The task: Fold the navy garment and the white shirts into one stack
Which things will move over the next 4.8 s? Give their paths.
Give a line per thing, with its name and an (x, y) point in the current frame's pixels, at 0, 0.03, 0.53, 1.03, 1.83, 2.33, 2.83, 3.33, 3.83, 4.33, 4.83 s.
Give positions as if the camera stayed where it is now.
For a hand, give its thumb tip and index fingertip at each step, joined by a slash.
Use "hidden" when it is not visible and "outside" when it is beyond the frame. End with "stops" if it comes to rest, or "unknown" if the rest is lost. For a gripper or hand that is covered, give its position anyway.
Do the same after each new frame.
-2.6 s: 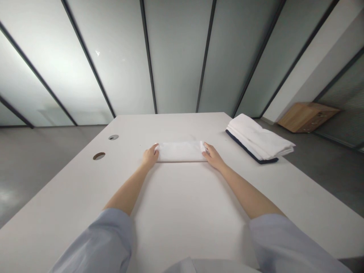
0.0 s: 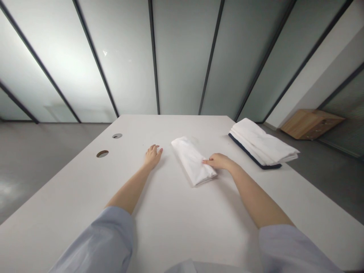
folded white shirt: (192, 160) (192, 160) (190, 160) (195, 156) (254, 137) (257, 136) (256, 135) (267, 137) stops
left hand: (161, 149)/(159, 147) (161, 149)/(159, 147) (160, 149)/(159, 147) (161, 149)/(160, 147) (161, 150)/(161, 148) (164, 153)/(161, 147) (164, 153)/(162, 149) (167, 157)/(164, 150) (174, 160)/(167, 151) unknown
right hand: (202, 161)/(210, 166) (201, 159)/(209, 165) (190, 157)/(192, 156) (198, 154)/(197, 152) (246, 127)/(256, 127) (262, 131)/(268, 129) (262, 131)/(268, 128) (227, 131)/(229, 126) (190, 160)/(193, 153) stops

